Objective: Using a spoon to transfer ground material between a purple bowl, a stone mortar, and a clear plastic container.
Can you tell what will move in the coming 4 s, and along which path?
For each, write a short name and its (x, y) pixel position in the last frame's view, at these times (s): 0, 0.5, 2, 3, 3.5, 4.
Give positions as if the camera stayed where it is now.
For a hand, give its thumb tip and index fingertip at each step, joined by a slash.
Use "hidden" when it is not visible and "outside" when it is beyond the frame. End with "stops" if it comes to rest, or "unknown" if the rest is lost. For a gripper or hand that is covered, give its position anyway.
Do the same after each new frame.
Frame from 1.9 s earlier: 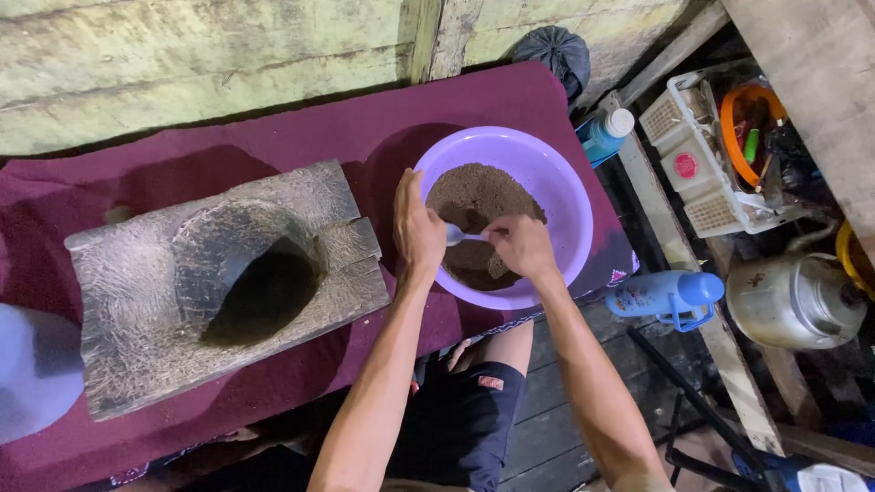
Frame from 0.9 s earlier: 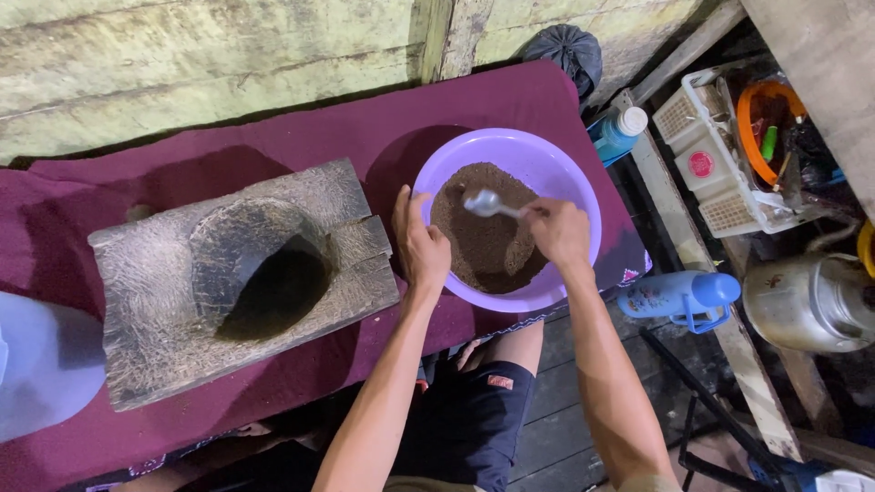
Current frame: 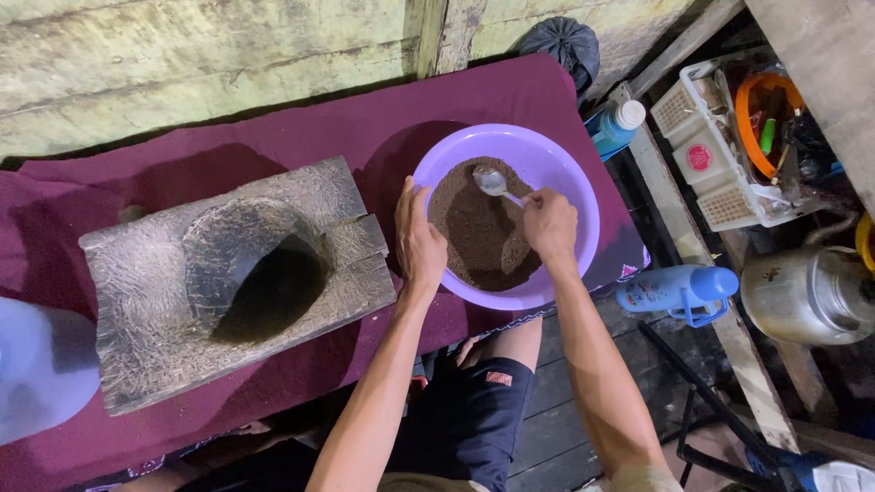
metal spoon: (503, 191) (474, 196) (496, 238) (488, 236) (481, 244) (488, 210)
left hand: (427, 225)/(428, 187) (426, 225)/(429, 189) (424, 181)/(416, 167) (453, 259)/(437, 253) (428, 191)/(413, 170) (424, 197)/(424, 171)
right hand: (526, 203)/(523, 203) (493, 210)/(489, 199) (514, 257)/(512, 252) (507, 255)/(504, 247) (505, 250)/(500, 245) (504, 222)/(501, 216)

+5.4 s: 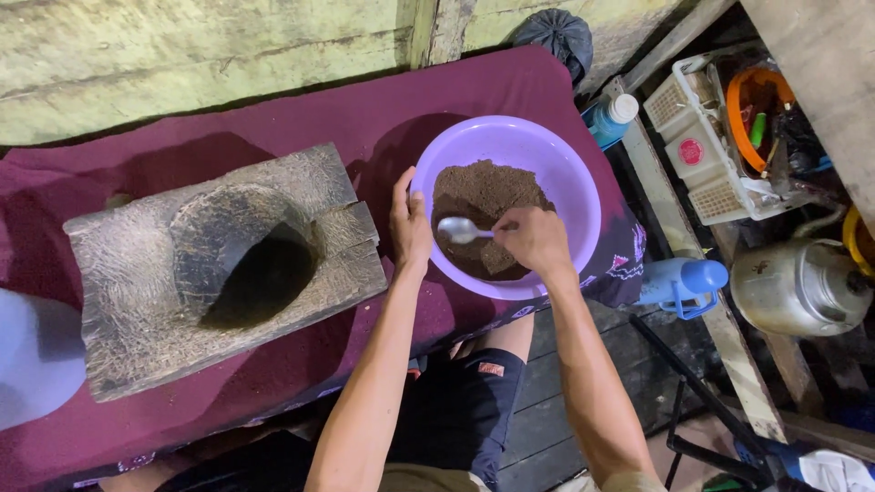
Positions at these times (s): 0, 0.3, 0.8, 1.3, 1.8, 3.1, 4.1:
metal spoon: (474, 232) (468, 214) (465, 215) (493, 193) (468, 224) (458, 218) (471, 195)
left hand: (414, 192)/(411, 164) (415, 194)/(412, 167) (417, 192)/(411, 166) (413, 206)/(406, 178) (423, 221)/(395, 187) (417, 183)/(412, 157) (419, 195)/(411, 162)
right hand: (500, 234)/(496, 231) (490, 221)/(486, 219) (489, 222)/(483, 217) (514, 207)/(510, 204) (489, 229)/(487, 224) (475, 231)/(472, 224) (490, 212)/(485, 201)

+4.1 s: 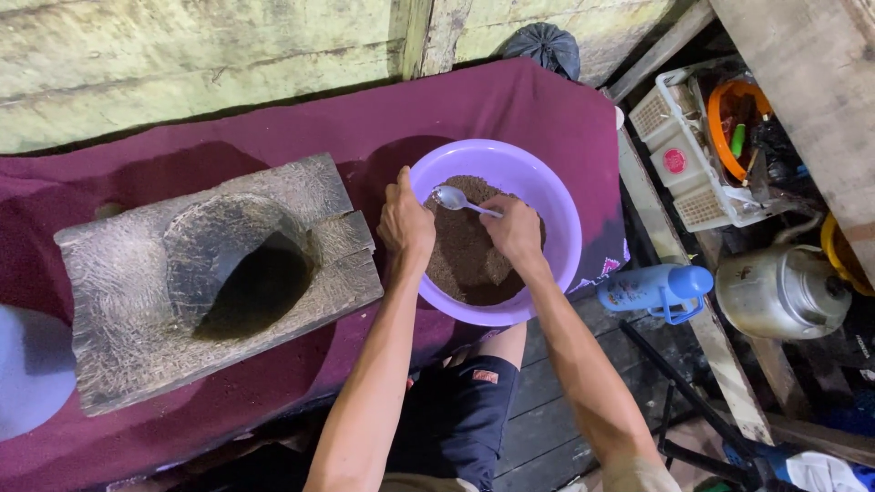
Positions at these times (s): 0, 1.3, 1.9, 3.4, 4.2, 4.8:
metal spoon: (465, 204) (467, 214) (472, 243) (473, 227) (467, 252) (487, 225)
left hand: (414, 204)/(406, 171) (414, 206)/(405, 171) (414, 196)/(409, 165) (438, 244)/(390, 224) (420, 212)/(403, 181) (422, 245)/(394, 219)
right hand: (483, 220)/(479, 210) (493, 220)/(485, 216) (506, 240)/(496, 238) (501, 231)/(493, 226) (500, 251)/(489, 249) (522, 233)/(506, 224)

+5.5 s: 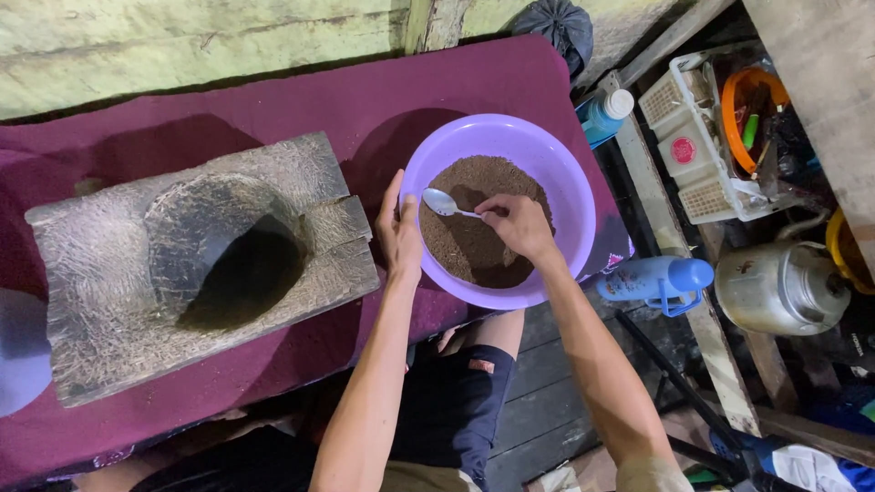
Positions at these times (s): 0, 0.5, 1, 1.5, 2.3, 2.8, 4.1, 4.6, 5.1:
metal spoon: (454, 209) (462, 243) (498, 255) (492, 223) (457, 221) (482, 256) (498, 189) (501, 186) (489, 199)
left hand: (409, 195)/(399, 169) (410, 190)/(401, 164) (410, 196)/(388, 177) (424, 211)/(404, 174) (412, 210)/(398, 181) (411, 199)/(401, 168) (421, 208)/(384, 185) (416, 225)/(394, 191) (414, 220)/(394, 190)
right hand: (485, 218)/(478, 211) (497, 243)/(488, 238) (535, 251)/(524, 246) (526, 227)/(514, 219) (492, 223)/(481, 220) (517, 252)/(506, 248) (531, 206)/(520, 196) (532, 205)/(521, 196) (524, 216)/(510, 209)

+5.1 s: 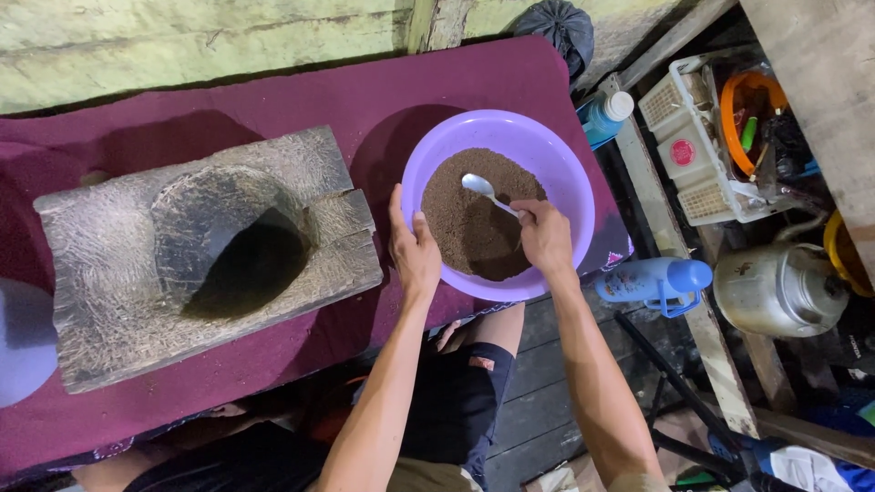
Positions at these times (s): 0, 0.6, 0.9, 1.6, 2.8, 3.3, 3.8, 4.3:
metal spoon: (491, 197) (472, 232) (489, 224) (483, 199) (496, 197) (472, 192) (461, 228) (492, 228)
left hand: (417, 216)/(397, 185) (410, 200)/(398, 170) (410, 187)/(397, 158) (410, 204)/(393, 174) (416, 203)/(386, 181) (407, 207)/(394, 178) (404, 192)/(395, 166) (418, 214)/(382, 197)
right hand: (525, 213)/(511, 206) (512, 239)/(494, 231) (530, 243)/(512, 229) (515, 212)/(500, 206) (538, 214)/(517, 203) (510, 205)/(492, 199) (501, 232)/(483, 227) (540, 240)/(517, 230)

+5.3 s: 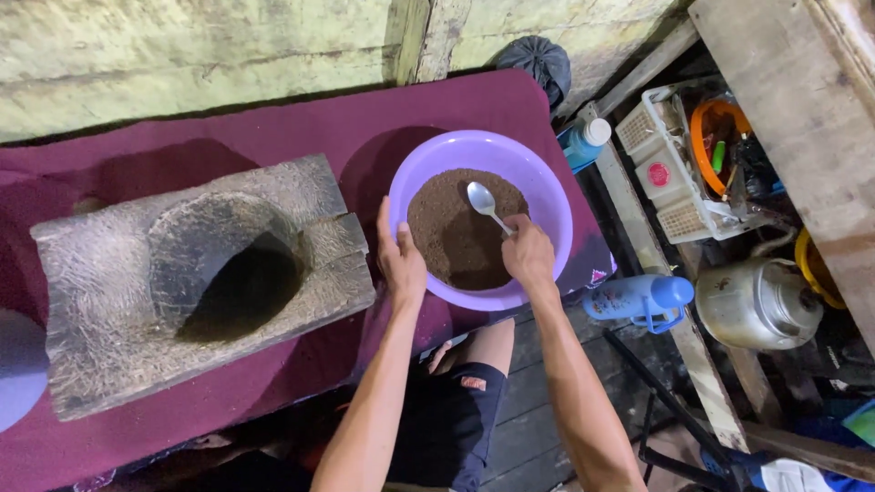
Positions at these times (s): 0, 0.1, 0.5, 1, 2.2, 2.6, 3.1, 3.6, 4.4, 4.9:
metal spoon: (491, 210) (492, 210) (482, 220) (463, 245) (448, 233) (474, 258) (459, 201) (441, 219) (482, 258) (475, 230)
left hand: (400, 226)/(383, 198) (398, 223)/(384, 194) (399, 225)/(384, 196) (399, 224)/(384, 196) (396, 232)/(379, 206) (392, 220)/(381, 196) (393, 224)/(382, 199) (392, 225)/(383, 198) (391, 209)/(386, 185) (416, 244)/(388, 220)
right hand: (519, 237)/(506, 224) (516, 235)/(505, 225) (511, 240)/(495, 235) (504, 261)/(481, 251) (488, 238)/(469, 235) (520, 258)/(497, 254) (495, 213)/(479, 208) (480, 225)/(461, 221) (527, 256)/(504, 256) (513, 242)/(499, 234)

